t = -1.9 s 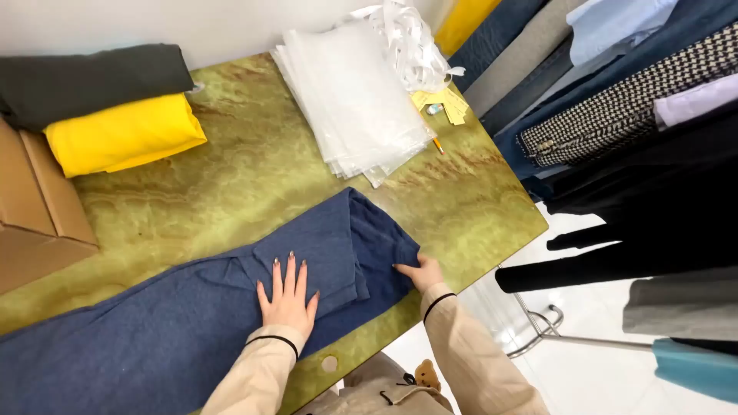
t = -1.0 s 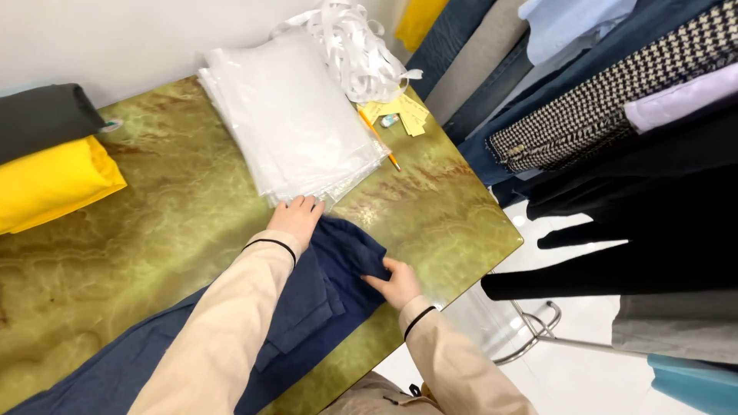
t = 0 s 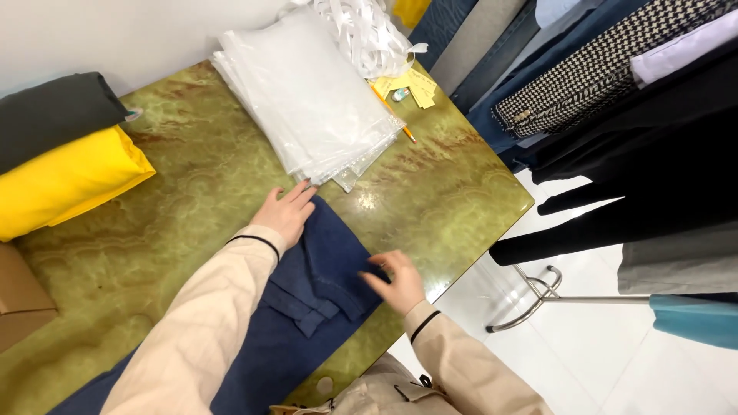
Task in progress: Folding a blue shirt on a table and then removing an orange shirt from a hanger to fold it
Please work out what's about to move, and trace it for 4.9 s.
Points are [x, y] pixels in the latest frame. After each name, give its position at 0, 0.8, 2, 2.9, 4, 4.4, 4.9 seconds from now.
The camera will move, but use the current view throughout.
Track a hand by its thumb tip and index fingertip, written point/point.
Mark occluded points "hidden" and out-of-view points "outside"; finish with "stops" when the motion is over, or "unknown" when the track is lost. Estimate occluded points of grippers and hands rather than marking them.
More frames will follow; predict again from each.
navy blue shirt: [283, 317] [294, 304] [288, 301] [278, 302] [247, 319] [264, 319] [263, 306]
left hand: [300, 219]/[307, 211] [317, 187]/[313, 191] [297, 211]/[301, 211] [254, 247]/[295, 213] [221, 277]/[231, 247] [254, 234]/[270, 228] [227, 275]/[234, 243]
right hand: [363, 276]/[370, 261] [368, 260]/[377, 248] [343, 270]/[355, 246] [322, 279]/[336, 248] [301, 274]/[308, 251] [294, 291]/[305, 261] [298, 281]/[291, 249]

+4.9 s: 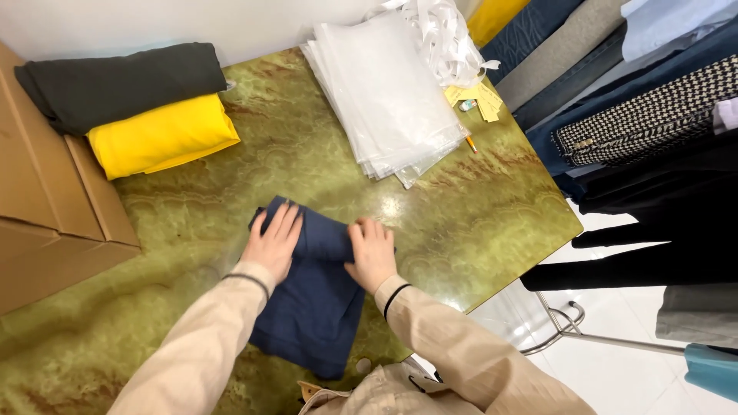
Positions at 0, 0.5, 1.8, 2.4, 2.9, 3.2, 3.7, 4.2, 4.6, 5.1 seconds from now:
navy blue shirt: [317, 282] [314, 282] [308, 262] [314, 273] [314, 272] [305, 265] [247, 208] [202, 186] [209, 184] [204, 178]
left hand: [288, 247]/[302, 218] [279, 265]/[305, 216] [287, 266]/[279, 257] [285, 279]/[284, 237] [279, 276]/[234, 245] [264, 266]/[231, 252] [203, 218]/[155, 213] [212, 215]/[171, 188] [218, 215]/[180, 190] [278, 265]/[245, 245]
right hand: [351, 265]/[351, 233] [340, 258]/[349, 228] [332, 259]/[335, 237] [330, 280]/[334, 244] [351, 258]/[372, 254] [333, 247]/[346, 238] [266, 183]/[288, 166] [228, 176]/[244, 127] [233, 196]/[231, 152] [300, 251]/[307, 215]

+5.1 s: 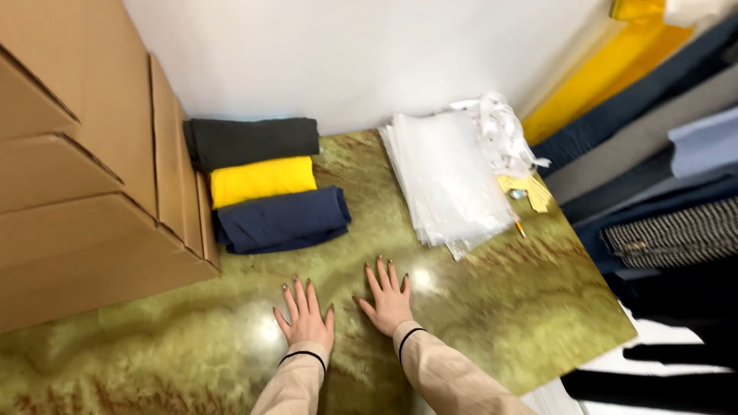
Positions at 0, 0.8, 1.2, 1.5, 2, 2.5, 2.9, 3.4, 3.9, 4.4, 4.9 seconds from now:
left hand: [331, 307]/[308, 283] [379, 346]/[356, 318] [542, 406]/[513, 369] outside outside outside outside outside outside outside outside
right hand: [356, 298]/[367, 265] [413, 353]/[423, 321] outside/[592, 401] outside outside outside outside outside outside outside outside

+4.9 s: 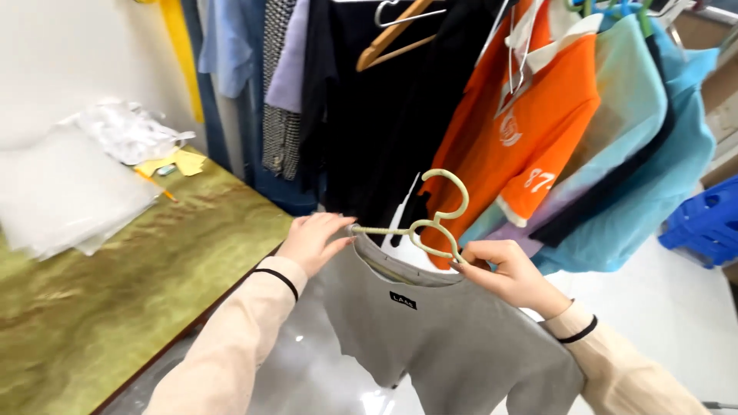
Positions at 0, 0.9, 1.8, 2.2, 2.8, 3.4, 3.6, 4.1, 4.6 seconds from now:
grey T-shirt with black label: [444, 340] [297, 327] [316, 308] [326, 300] [291, 321] [314, 278] [339, 273] [377, 255] [384, 223]
pale green plastic hanger: [429, 244] [312, 265] [341, 244] [357, 233] [362, 199] [450, 212] [475, 191] [523, 105] [549, 19]
left hand: [349, 238]/[352, 221] [201, 274]/[206, 281] [174, 241]/[181, 246] [186, 217]/[197, 228] [251, 240]/[252, 247] [304, 229]/[299, 240] [329, 228]/[325, 236] [374, 216]/[369, 224] [386, 188]/[377, 200]
right hand: [457, 266]/[466, 279] [327, 259]/[346, 270] [359, 227]/[347, 244] [375, 217]/[356, 230] [402, 173]/[380, 192] [480, 206]/[463, 210] [510, 183]/[492, 191] [556, 84]/[533, 101] outside

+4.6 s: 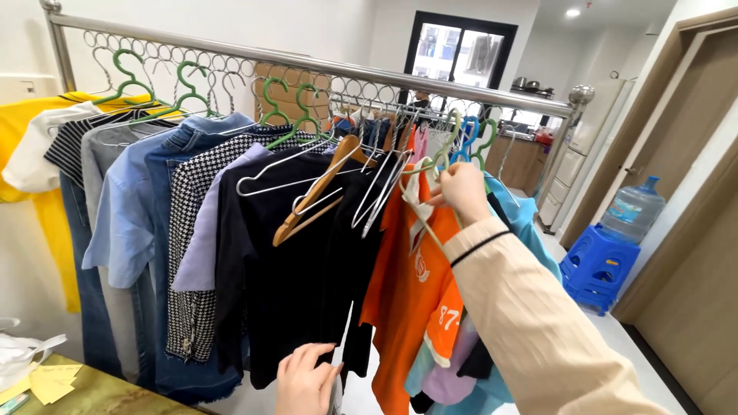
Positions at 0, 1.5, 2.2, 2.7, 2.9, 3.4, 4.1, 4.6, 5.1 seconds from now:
grey T-shirt with black label: [337, 390] outside outside outside outside outside outside hidden outside
pale green plastic hanger: [436, 198] [403, 228] hidden hidden hidden hidden hidden hidden hidden
left hand: [337, 365]/[329, 381] outside outside outside unknown
right hand: [442, 173]/[433, 182] outside/[271, 403] outside outside outside outside outside unknown

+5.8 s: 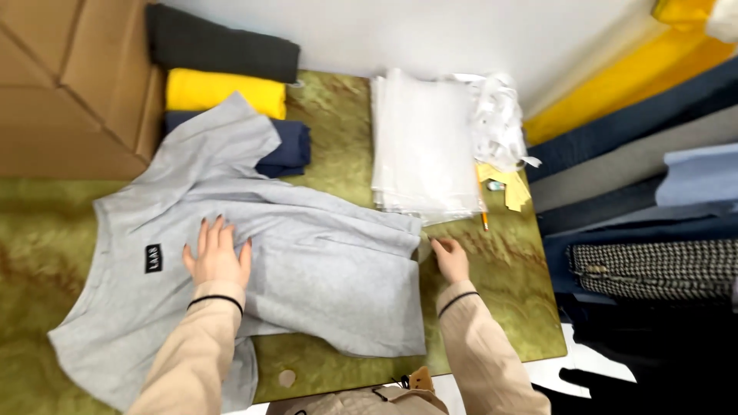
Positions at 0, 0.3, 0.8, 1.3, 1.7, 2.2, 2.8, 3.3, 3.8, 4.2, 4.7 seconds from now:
grey T-shirt with black label: [248, 254] [247, 258] [263, 246] [281, 220] [277, 228] [278, 229] [301, 258] [286, 257] [283, 271] [262, 298] [256, 302]
left hand: [248, 243]/[232, 228] [286, 206]/[289, 188] [293, 185]/[289, 191] [283, 153]/[274, 136] [265, 218]/[255, 201] [257, 255]/[230, 233] [194, 330]/[155, 328] [161, 401]/[124, 413] [178, 383]/[167, 390] outside/[186, 411] outside
right hand: [431, 240]/[439, 241] [413, 227]/[418, 230] [433, 212]/[434, 214] [425, 126]/[424, 119] [423, 256]/[428, 251] [406, 290]/[418, 293] [450, 255]/[460, 243] [341, 340]/[334, 332] [313, 384]/[308, 375] outside outside

